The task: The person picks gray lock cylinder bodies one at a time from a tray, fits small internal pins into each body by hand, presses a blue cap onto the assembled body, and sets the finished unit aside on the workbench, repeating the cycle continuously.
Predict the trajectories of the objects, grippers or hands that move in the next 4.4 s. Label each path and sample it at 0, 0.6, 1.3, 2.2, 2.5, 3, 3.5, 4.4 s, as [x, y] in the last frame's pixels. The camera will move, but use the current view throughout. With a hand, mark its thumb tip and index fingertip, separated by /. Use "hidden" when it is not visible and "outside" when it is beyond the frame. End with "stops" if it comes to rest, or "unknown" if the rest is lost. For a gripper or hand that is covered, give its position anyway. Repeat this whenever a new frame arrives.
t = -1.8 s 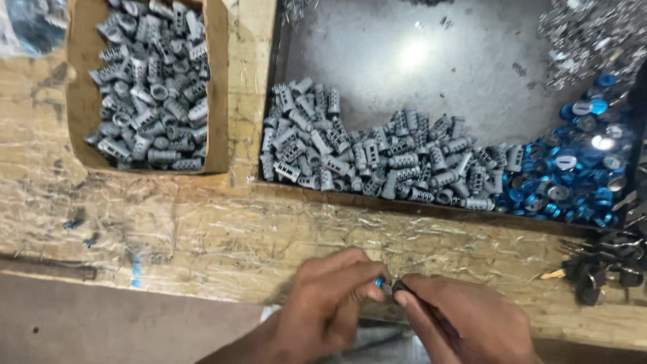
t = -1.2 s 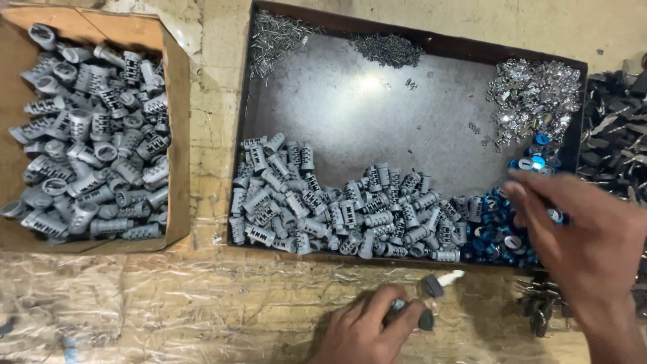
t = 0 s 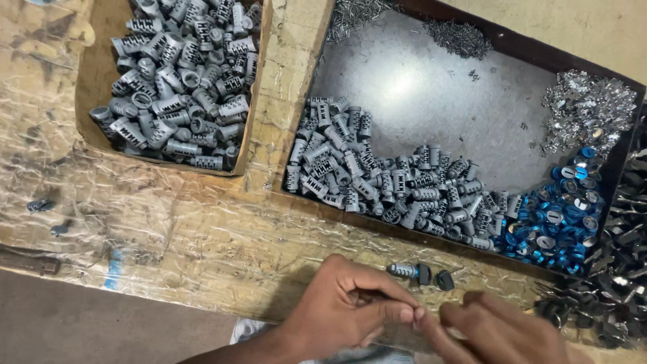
small metal lock insert: hidden hidden hidden [466, 329] [470, 344] hidden hidden hidden
left hand: [408, 313]/[414, 309] [395, 276]/[396, 273] [391, 276]/[389, 278] [454, 329]/[449, 321] [470, 347]/[459, 339] [454, 315]/[452, 309] [399, 267]/[396, 273] [405, 276]/[410, 283]
right hand: [448, 338]/[436, 320] [484, 97]/[487, 84] [481, 113]/[487, 102] [482, 319]/[477, 310] [487, 333]/[480, 330] [457, 307]/[459, 318] [437, 104]/[433, 92] [433, 301]/[438, 295]

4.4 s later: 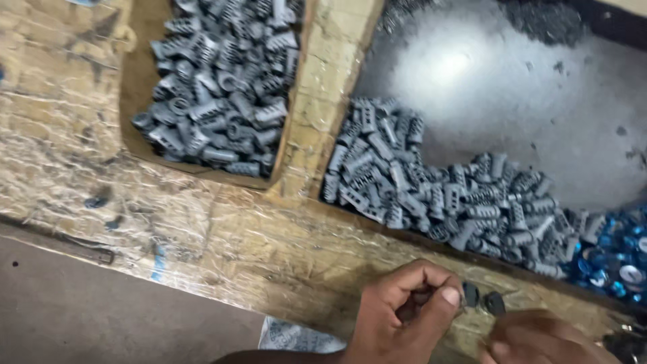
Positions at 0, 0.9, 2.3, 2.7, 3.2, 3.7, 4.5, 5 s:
gray lock cylinder body: hidden hidden [588, 248] [505, 336] [496, 323] [483, 327] [426, 290] [404, 292]
small metal lock insert: hidden [468, 339] hidden [512, 344] hidden hidden hidden hidden
left hand: [450, 294]/[456, 302] [460, 332]/[467, 337] [452, 293]/[455, 304] [501, 332]/[499, 347] [491, 327]/[488, 332] [480, 329]/[466, 334] [412, 281]/[418, 271] [402, 283]/[403, 277]
right hand: [479, 318]/[486, 313] [462, 336]/[476, 344] [579, 242]/[574, 221] [506, 345]/[520, 321] [492, 329]/[507, 302] [475, 337]/[490, 310] [411, 355]/[449, 316] outside

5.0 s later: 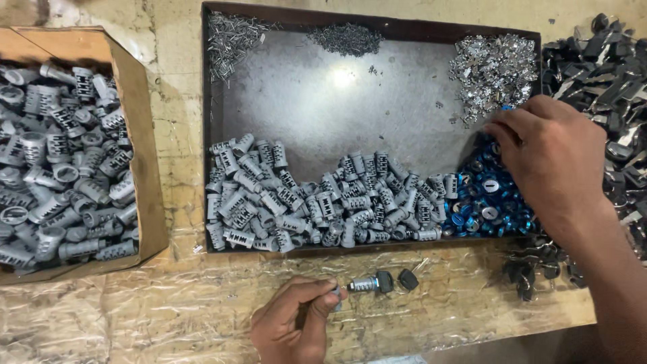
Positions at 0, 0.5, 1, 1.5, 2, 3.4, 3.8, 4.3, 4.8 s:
gray lock cylinder with blue cap: [363, 284] [363, 284] [363, 284] [363, 284] [363, 284] [379, 286] hidden hidden hidden
pair of black-headed keys: [395, 280] [395, 280] [395, 280] [395, 280] [395, 280] [377, 313] outside hidden hidden
gray lock cylinder body: [338, 297] [348, 292] [401, 338] outside [364, 313] [362, 320] hidden hidden hidden
blue lock cap: hidden [439, 145] [409, 333] [391, 323] [373, 313] [367, 319] hidden hidden hidden
left hand: [334, 290]/[333, 284] [347, 291]/[343, 283] [396, 339]/[394, 335] outside/[395, 359] [377, 318]/[375, 305] [364, 319]/[366, 328] [352, 301]/[384, 329] [373, 309]/[383, 331] [386, 300]/[388, 301]
right hand: [488, 135]/[498, 128] [464, 150]/[448, 130] [410, 342]/[422, 330] outside [417, 311]/[413, 286] [386, 334]/[394, 309] [477, 71]/[454, 83] [439, 119]/[446, 112] [428, 180]/[424, 178]

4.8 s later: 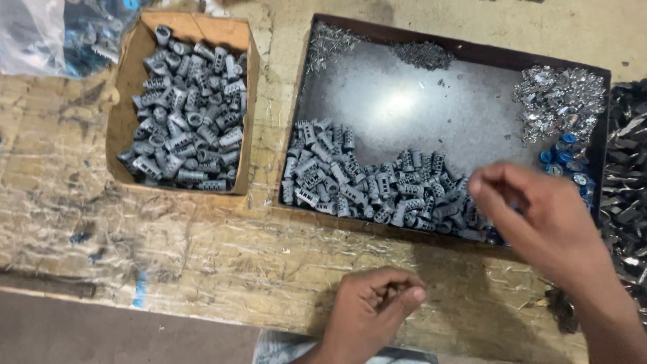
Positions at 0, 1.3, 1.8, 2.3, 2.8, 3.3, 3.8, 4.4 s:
small metal lock insert: hidden hidden [440, 307] [438, 303] [407, 276] hidden hidden [401, 266]
left hand: [421, 299]/[423, 301] [400, 272]/[400, 275] [424, 300]/[428, 301] [424, 298]/[428, 304] [403, 269]/[407, 279] [402, 270]/[399, 274] [406, 270]/[406, 277] [393, 262]/[401, 264]
right hand: [480, 194]/[475, 193] [463, 237]/[454, 236] [459, 308]/[450, 301] [453, 306]/[448, 295] [474, 201]/[473, 191] [366, 91]/[336, 80] [412, 89]/[382, 92] [432, 284]/[438, 276]

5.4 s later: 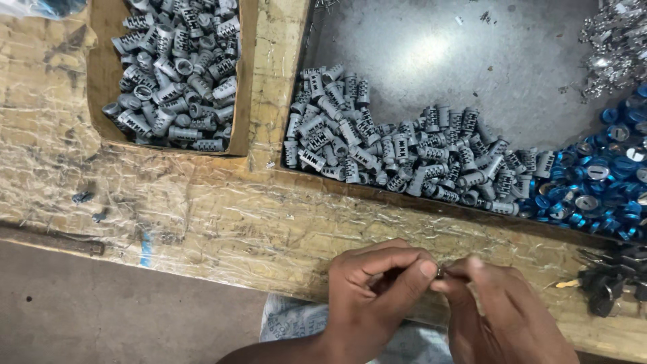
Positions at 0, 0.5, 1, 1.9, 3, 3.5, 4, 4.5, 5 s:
gray lock cylinder body: hidden hidden hidden [463, 286] [451, 290] [405, 263] [418, 277] [415, 268] [398, 326]
blue lock cap: hidden hidden hidden hidden hidden hidden [572, 126] [484, 237] [414, 320]
left hand: [428, 267]/[437, 269] [423, 255]/[425, 261] [416, 250]/[420, 257] [440, 282]/[437, 296] [442, 305]/[446, 275] [409, 251]/[413, 252] [420, 272]/[420, 269] [414, 267]/[414, 260] [397, 317]/[391, 297]
right hand: [449, 280]/[457, 262] [464, 226]/[459, 225] [532, 116]/[540, 79] [470, 289]/[469, 272] [434, 290]/[452, 276] [489, 246]/[489, 227] [580, 137]/[599, 124] [495, 229]/[504, 228] [409, 350]/[434, 318]

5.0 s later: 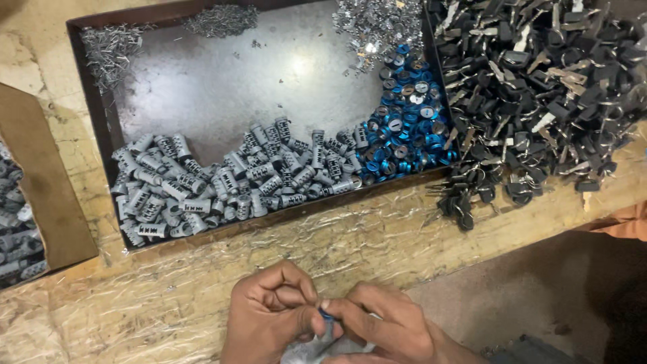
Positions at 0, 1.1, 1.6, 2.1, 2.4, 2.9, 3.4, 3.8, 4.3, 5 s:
gray lock cylinder body: [326, 327] [299, 257] [317, 260] [325, 267] [329, 242] [313, 243] [306, 244] stops
blue lock cap: [328, 314] [303, 254] [321, 259] [328, 264] [325, 256] [321, 242] stops
pair of black-headed keys: hidden [418, 235] [358, 257] [339, 260] [359, 230] [330, 227] stops
left hand: [324, 318]/[314, 302] [305, 255]/[306, 248] [325, 260]/[331, 251] [324, 277]/[325, 263] [340, 255]/[343, 232] [308, 244]/[308, 239] [301, 280]/[309, 273] [308, 251]/[304, 251] [305, 249]/[303, 254] [303, 246]/[301, 253]
right hand: [328, 345]/[333, 305] [422, 239]/[430, 227] [370, 254]/[368, 242] [347, 258]/[340, 247] [368, 203]/[367, 181] [363, 99]/[368, 94] [360, 272]/[332, 263] [304, 55]/[296, 44] [304, 63]/[299, 54] [293, 63]/[290, 52]

